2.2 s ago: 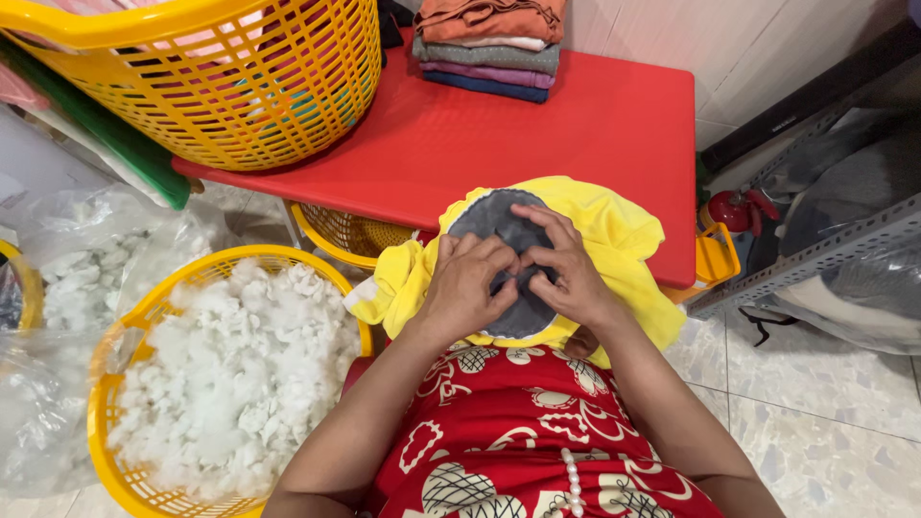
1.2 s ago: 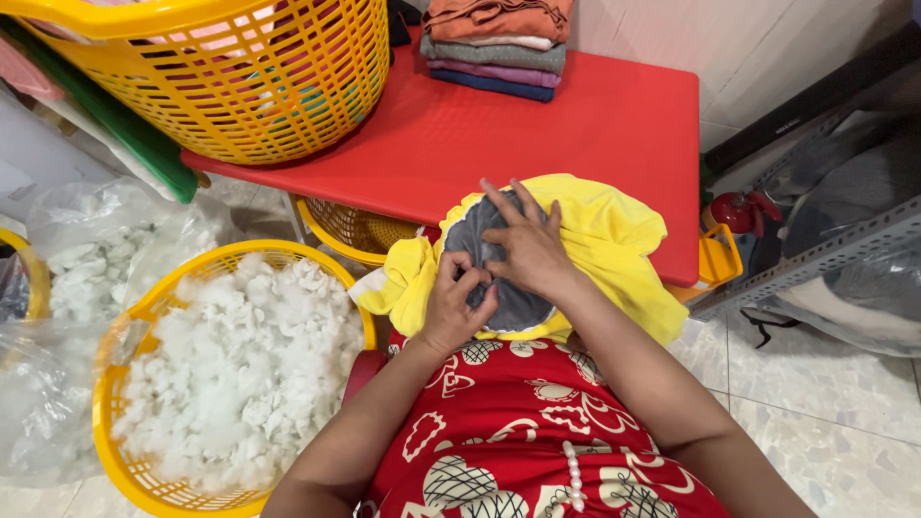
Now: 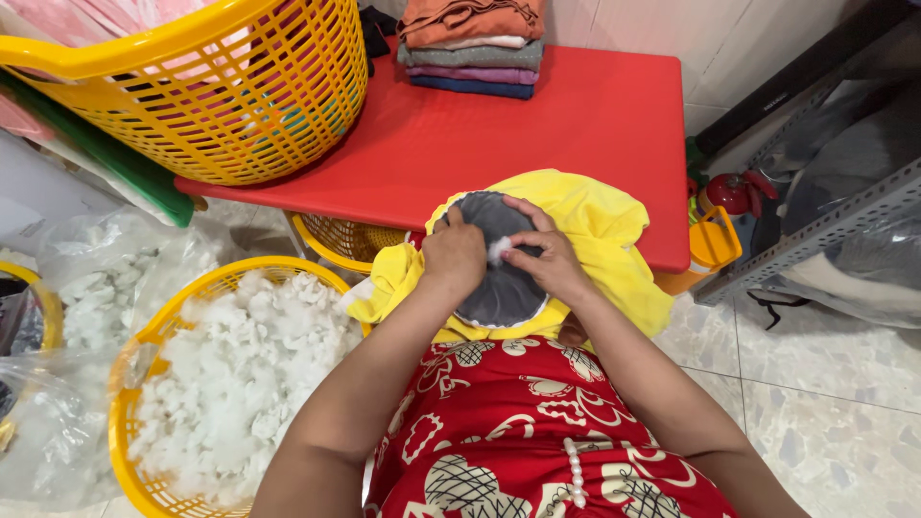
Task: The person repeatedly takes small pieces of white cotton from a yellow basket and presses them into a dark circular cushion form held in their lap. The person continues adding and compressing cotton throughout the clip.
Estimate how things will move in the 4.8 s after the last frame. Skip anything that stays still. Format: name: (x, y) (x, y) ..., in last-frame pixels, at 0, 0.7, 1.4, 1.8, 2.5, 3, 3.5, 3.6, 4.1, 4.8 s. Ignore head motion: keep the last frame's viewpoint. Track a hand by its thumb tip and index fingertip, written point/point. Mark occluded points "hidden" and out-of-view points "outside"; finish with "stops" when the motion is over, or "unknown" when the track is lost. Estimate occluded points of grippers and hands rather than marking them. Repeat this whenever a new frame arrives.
white cotton tuft: (499, 250) (494, 239) (468, 234) (316, 282) hidden hidden hidden hidden hidden hidden
white cotton tuft: hidden hidden hidden hidden hidden hidden (494, 247) (501, 250) (509, 250) (547, 224)
left hand: (476, 255)/(468, 243) (478, 239)/(473, 231) (472, 240)/(471, 225) (331, 287)/(327, 280) (400, 259)/(391, 234) (457, 248)/(465, 245) (454, 247)/(457, 241) (450, 246)/(454, 245) (451, 245)/(452, 245) (481, 247)/(476, 237)
right hand: (504, 258)/(503, 250) (514, 244)/(513, 243) (484, 247)/(489, 242) (475, 271)/(462, 245) (494, 256)/(485, 245) (484, 268)/(483, 245) (502, 264)/(500, 252) (507, 266)/(507, 255) (524, 255)/(521, 249) (561, 229)/(548, 219)

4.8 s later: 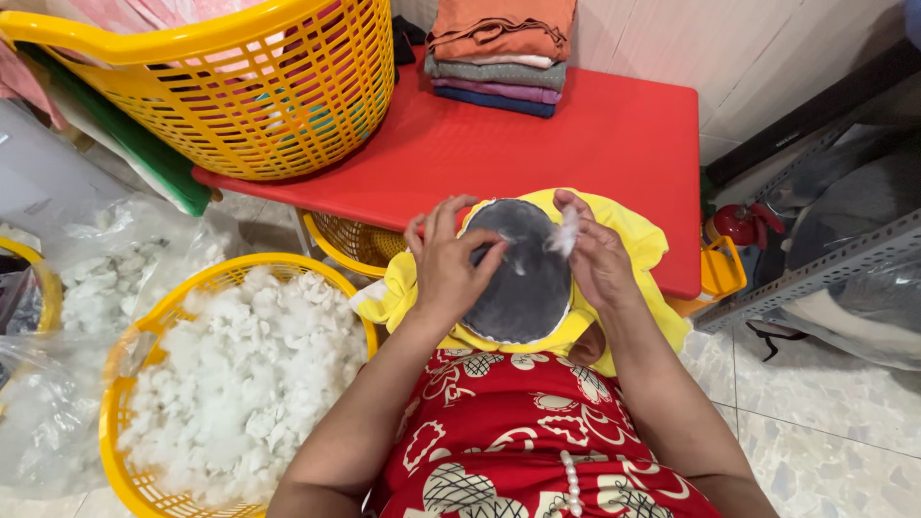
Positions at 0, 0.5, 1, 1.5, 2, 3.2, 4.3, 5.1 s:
white cotton tuft: (564, 235) (515, 250) (510, 247) (507, 253) (500, 242) (486, 246) (487, 232) hidden
left hand: (499, 252)/(494, 242) (489, 230)/(484, 225) (496, 250)/(491, 246) (493, 264)/(491, 257) (496, 254)/(491, 249) (476, 250)/(478, 249) (486, 246)/(483, 215) (352, 343)/(338, 317)
right hand: (578, 240)/(565, 230) (522, 260)/(521, 254) (522, 255)/(519, 251) (519, 259)/(518, 254) (511, 267)/(503, 246) (488, 270)/(492, 247) (503, 245)/(497, 237) (486, 264)/(473, 244)

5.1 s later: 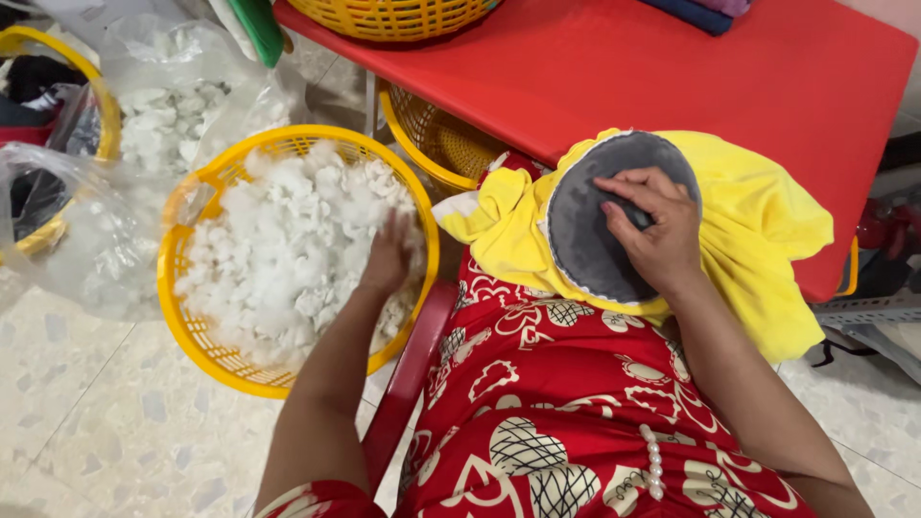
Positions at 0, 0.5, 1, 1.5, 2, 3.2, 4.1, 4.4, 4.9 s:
white cotton tuft: hidden hidden hidden hidden (638, 210) (616, 205) (618, 195) (619, 189) (598, 167)
left hand: (410, 247)/(403, 218) (387, 210)/(398, 202) (617, 216)/(623, 195) (628, 218)/(633, 166) (627, 211)/(623, 196) (609, 227)/(606, 207) (605, 217)/(599, 191) (602, 204)/(597, 190) (580, 170)/(580, 163)
right hand: (605, 211)/(601, 183) (653, 197)/(649, 174) (633, 215)/(641, 187) (661, 196)/(668, 178) (652, 203)/(668, 177) (643, 203)/(652, 183) (677, 195)/(679, 181) (629, 217)/(637, 186) (652, 201)/(654, 186)

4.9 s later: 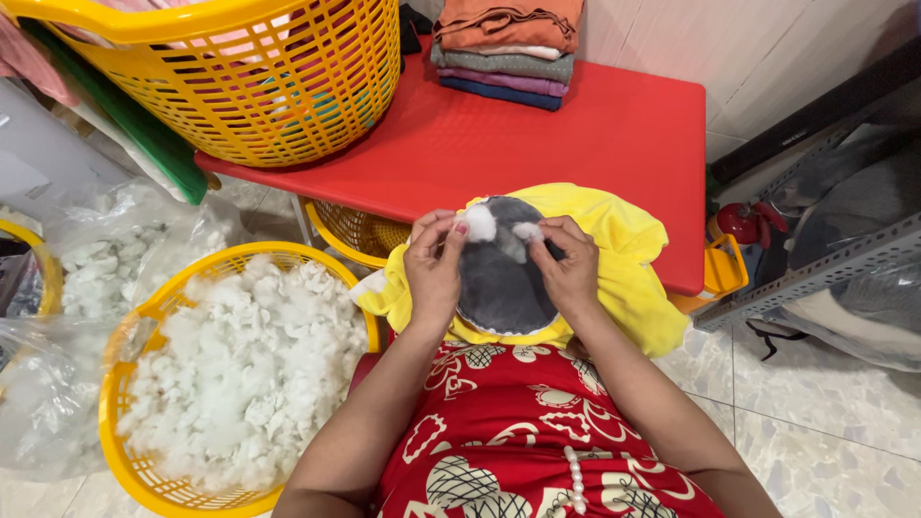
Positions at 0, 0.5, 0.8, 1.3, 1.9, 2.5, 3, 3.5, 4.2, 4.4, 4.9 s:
white cotton tuft: (479, 223) (510, 232) (498, 239) (501, 238) (498, 245) (391, 226) hidden hidden hidden hidden hidden
white cotton tuft: (528, 232) hidden hidden hidden hidden (535, 221) (523, 229) (523, 231) (400, 236) (329, 275) hidden
left hand: (462, 229)/(463, 223) (494, 244)/(495, 238) (475, 240)/(479, 234) (481, 242)/(485, 238) (483, 244)/(489, 242) (383, 224)/(390, 224) (359, 349)/(356, 330) (370, 262)/(373, 248) (408, 239)/(407, 212) (328, 284)/(326, 262) (367, 329)/(353, 307)
right hand: (531, 240)/(529, 228) (513, 254)/(514, 224) (526, 237)/(526, 230) (523, 231)/(518, 215) (508, 245)/(506, 238) (534, 229)/(526, 221) (519, 233)/(513, 223) (522, 236)/(515, 224) (496, 266)/(497, 217) (498, 260)/(493, 218) (502, 255)/(495, 220)

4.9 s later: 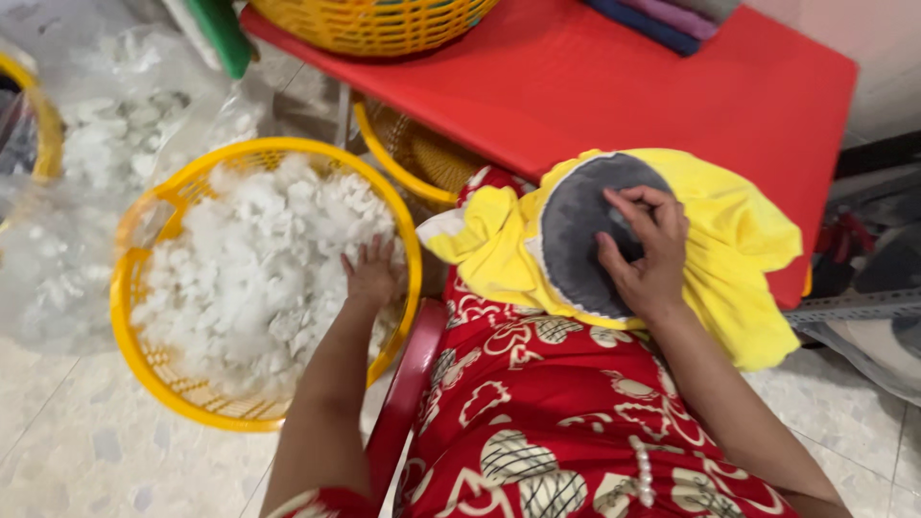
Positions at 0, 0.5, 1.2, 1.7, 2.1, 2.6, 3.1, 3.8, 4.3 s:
yellow fabric piece with dark grey round cushion: (613, 239) (615, 243) (629, 250) (630, 246) (634, 251) (629, 250) (656, 254) stops
white cotton tuft: hidden hidden hidden (626, 204) (629, 217) (595, 202) (576, 196) (599, 211) (614, 203)
left hand: (400, 267)/(389, 240) (574, 229)/(573, 177) (600, 245)/(623, 197) (630, 226)/(623, 188) (633, 222)/(628, 206) (587, 207)/(587, 194) (581, 202)/(584, 191) (585, 202)/(591, 181) (602, 205)/(606, 180)
right hand: (602, 240)/(609, 199) (617, 241)/(624, 202) (623, 226)/(630, 210) (641, 237)/(671, 179) (652, 235)/(694, 172) (654, 230)/(671, 191) (629, 242)/(646, 193) (635, 226)/(640, 212) (657, 220)/(659, 208)

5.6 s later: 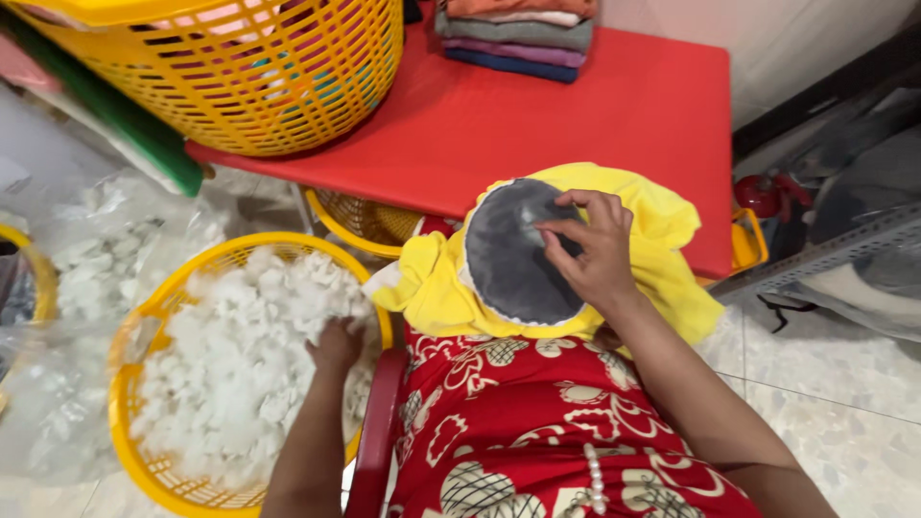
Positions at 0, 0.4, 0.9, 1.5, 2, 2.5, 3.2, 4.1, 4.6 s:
yellow fabric piece with dark grey round cushion: (532, 253) (546, 248) (543, 257) (547, 255) (549, 249) (554, 254) (547, 256) (539, 256) (538, 261)
white cotton tuft: hidden hidden (528, 222) (539, 220) (539, 218) (538, 230) (533, 233) (507, 234) (496, 241)
left hand: (365, 325)/(349, 313) (484, 219)/(462, 180) (500, 219)/(511, 216) (526, 243)/(519, 216) (536, 224)/(529, 214) (538, 242)/(530, 220) (526, 242)/(517, 231) (504, 242)/(499, 233) (483, 247)/(483, 240)
right hand: (545, 238)/(540, 225) (541, 242)/(555, 204) (536, 235)/(537, 217) (544, 239)/(537, 224) (550, 231)/(556, 218) (549, 234)/(546, 219) (559, 239)/(544, 218) (517, 253)/(512, 219) (518, 254)/(515, 229)

